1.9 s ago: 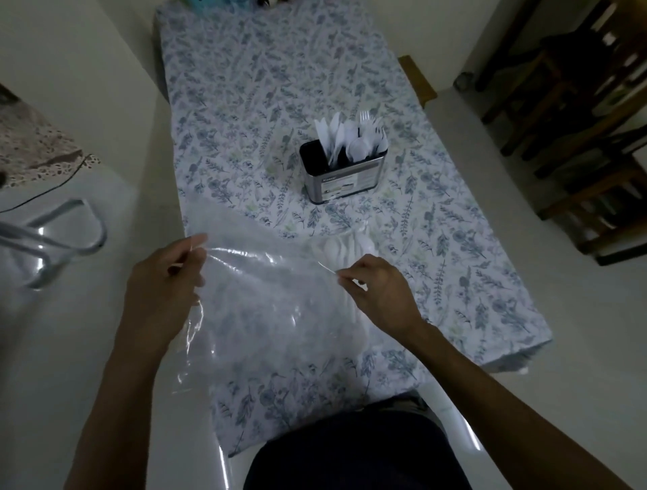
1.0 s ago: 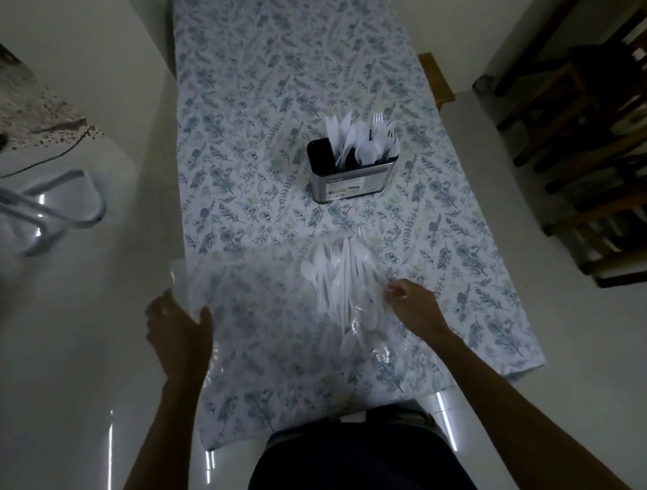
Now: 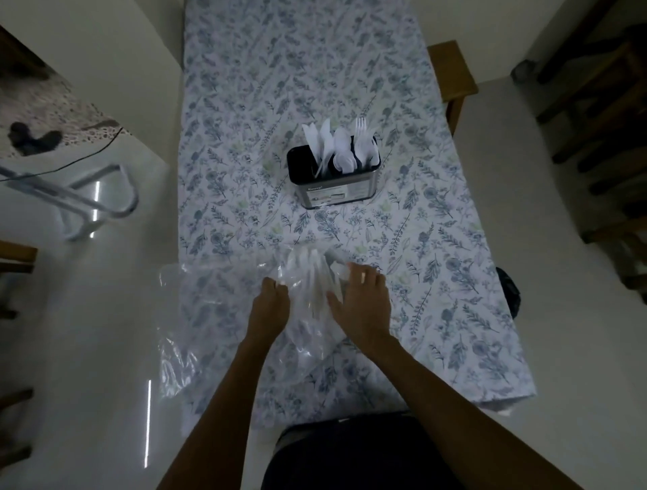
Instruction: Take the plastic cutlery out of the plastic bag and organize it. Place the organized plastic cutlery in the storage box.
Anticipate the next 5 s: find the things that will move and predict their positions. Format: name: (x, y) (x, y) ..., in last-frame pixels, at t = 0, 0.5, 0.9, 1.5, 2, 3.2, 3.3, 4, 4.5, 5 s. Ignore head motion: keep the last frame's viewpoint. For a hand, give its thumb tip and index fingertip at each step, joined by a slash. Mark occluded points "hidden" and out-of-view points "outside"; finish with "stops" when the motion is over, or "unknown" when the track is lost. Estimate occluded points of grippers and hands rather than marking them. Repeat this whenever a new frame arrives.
clear plastic bag: (248, 323) (238, 324) (228, 327) (234, 318) (242, 312) (232, 228) (227, 225) (224, 221) (231, 229) (231, 229)
pile of white plastic cutlery: (315, 293) (304, 288) (301, 289) (312, 288) (326, 284) (363, 288) (352, 286) (368, 297) stops
left hand: (278, 290)/(280, 296) (265, 292)/(271, 302) (272, 289)/(272, 301) (292, 295)/(292, 283) (284, 303)/(283, 281) (275, 294)/(257, 265) (275, 300)/(254, 276) (267, 296)/(243, 265) (345, 311)/(347, 315) (366, 315)/(380, 319)
right hand: (330, 292)/(354, 272) (279, 304)/(335, 270) (281, 295)/(334, 270) (310, 294)/(342, 271) (330, 282)/(344, 258) (354, 288)/(381, 265) (340, 285)/(376, 261) (393, 281)/(410, 273) (380, 302)/(385, 295) (418, 342)/(417, 335)

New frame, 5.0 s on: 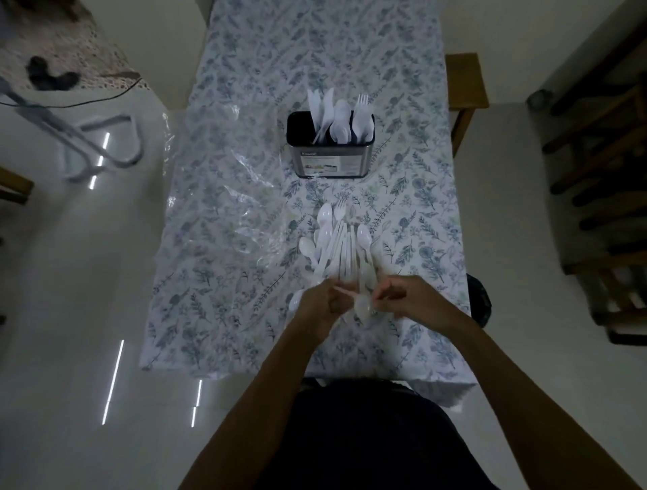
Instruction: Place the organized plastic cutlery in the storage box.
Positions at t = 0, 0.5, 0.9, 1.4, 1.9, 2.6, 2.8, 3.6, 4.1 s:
bunch of white plastic spoons: (329, 293) (318, 258) (343, 237) (321, 238) (359, 217) (311, 256) (306, 258) (270, 279) (285, 272)
left hand: (334, 279)/(346, 286) (329, 251)/(330, 260) (345, 229)/(356, 229) (325, 233)/(334, 231) (364, 211)/(367, 218) (313, 233)/(318, 240) (311, 231)/(318, 235) (272, 240)/(274, 245) (276, 236)/(286, 238)
right hand: (374, 308)/(375, 301) (365, 304)/(371, 303) (366, 223)/(351, 238) (369, 266)/(380, 256) (374, 211)/(368, 218) (377, 256)/(390, 248) (358, 249)/(363, 236) (314, 248)/(326, 252) (312, 238)/(315, 238)

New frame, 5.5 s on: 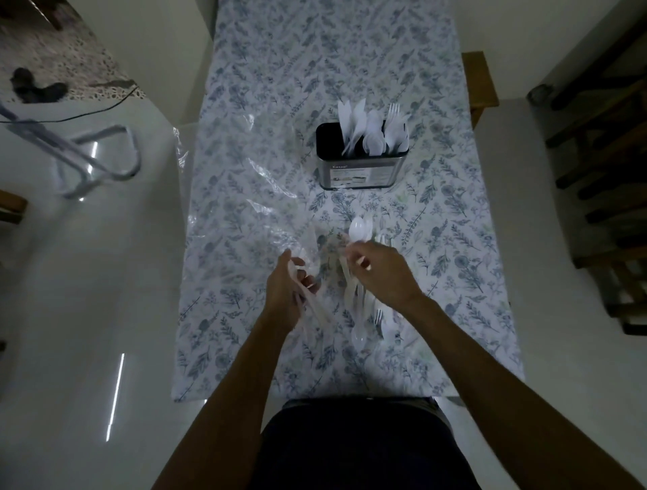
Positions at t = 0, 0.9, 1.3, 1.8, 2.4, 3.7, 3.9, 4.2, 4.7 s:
bunch of white plastic spoons: (308, 293) (322, 287) (306, 307) (320, 298) (313, 299) (319, 304) (328, 288) (329, 296) (326, 294)
left hand: (290, 253)/(305, 267) (300, 238)/(318, 250) (300, 266)/(297, 260) (314, 255)/(313, 259) (305, 251)/(306, 255) (310, 249)/(314, 260) (314, 242)/(322, 253) (312, 248)/(319, 255) (312, 243)/(316, 247)
right hand: (350, 260)/(342, 252) (342, 272)/(341, 267) (354, 251)/(363, 250) (371, 249)/(372, 244) (351, 260)/(362, 253) (359, 265)/(360, 255) (347, 284)/(343, 271) (349, 266)/(347, 265) (335, 266)/(335, 256)

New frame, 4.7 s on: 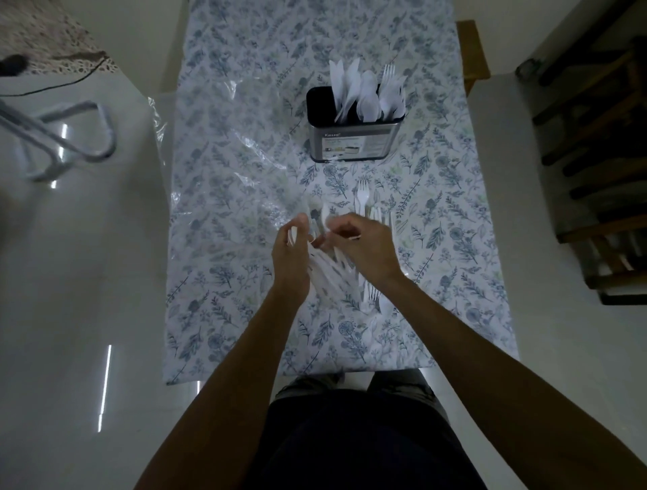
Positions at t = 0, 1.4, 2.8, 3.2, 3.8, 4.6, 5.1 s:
bunch of white plastic spoons: (321, 268) (353, 228) (349, 256) (370, 250) (382, 247) (378, 203) (375, 170)
left hand: (306, 214)/(309, 219) (385, 219)/(382, 197) (362, 201)/(368, 205) (383, 195)/(388, 194) (419, 274)/(382, 179) (385, 240)/(360, 175) (372, 205)/(361, 153)
right hand: (330, 238)/(330, 228) (400, 182)/(388, 198) (372, 221)/(377, 214) (376, 209)/(385, 202) (391, 249)/(381, 227) (360, 225)/(357, 219) (351, 179)/(352, 180)

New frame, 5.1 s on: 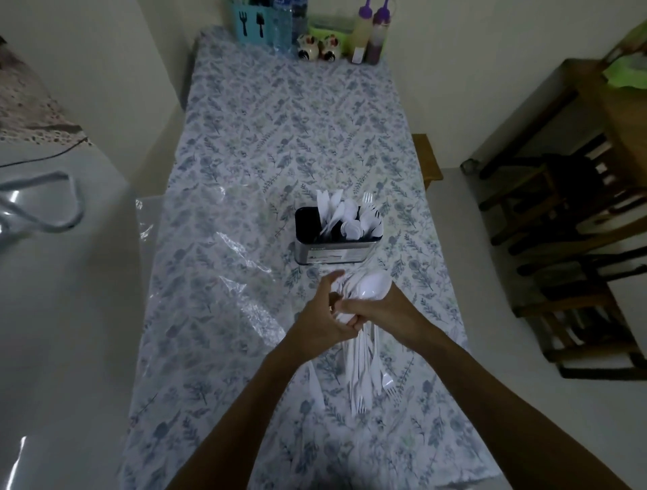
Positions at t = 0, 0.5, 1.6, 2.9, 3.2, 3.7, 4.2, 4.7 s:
bunch of white plastic spoons: (361, 293) (354, 297) (361, 240) (380, 281) (370, 244) (366, 197) (361, 202) (359, 209)
left hand: (359, 325)/(348, 274) (349, 321)/(343, 317) (366, 251)/(365, 238) (372, 312)/(360, 279) (374, 280)/(366, 253) (363, 236)/(358, 228) (355, 232)/(348, 218) (351, 229)/(348, 228)
right hand: (340, 304)/(341, 303) (333, 308)/(340, 294) (344, 249)/(349, 239) (363, 296)/(369, 291) (354, 256)/(367, 259) (356, 200)/(370, 207) (351, 199)/(368, 195) (347, 205)/(367, 196)

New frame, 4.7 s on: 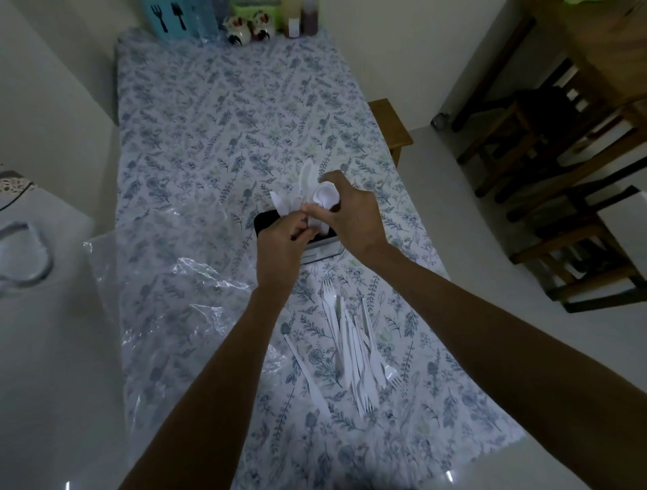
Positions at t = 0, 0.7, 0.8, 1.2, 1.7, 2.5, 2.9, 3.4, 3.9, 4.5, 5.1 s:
bunch of white plastic spoons: (320, 202) (318, 204) (313, 204) (297, 205) (317, 222) stops
bunch of white plastic forks: hidden hidden hidden hidden hidden hidden (371, 351) (373, 336) (338, 331) (308, 324) (339, 310)
left hand: (315, 227)/(312, 227) (317, 230)/(306, 231) (317, 230)/(305, 234) (316, 260)/(293, 246) (328, 330)/(312, 307) (334, 353)/(328, 343) (367, 357)/(360, 364) (378, 342)/(371, 340) (341, 341)/(329, 362) (326, 328)/(318, 351) (346, 316)/(332, 340)
right hand: (303, 203)/(325, 188) (296, 211)/(321, 168) (292, 202)/(303, 169) (296, 210)/(308, 180) (367, 303)/(379, 305) (390, 361)/(397, 363) (386, 383)/(400, 371) (404, 348)/(411, 339) (373, 357)/(388, 347) (356, 363)/(366, 351) (378, 336)/(391, 353)

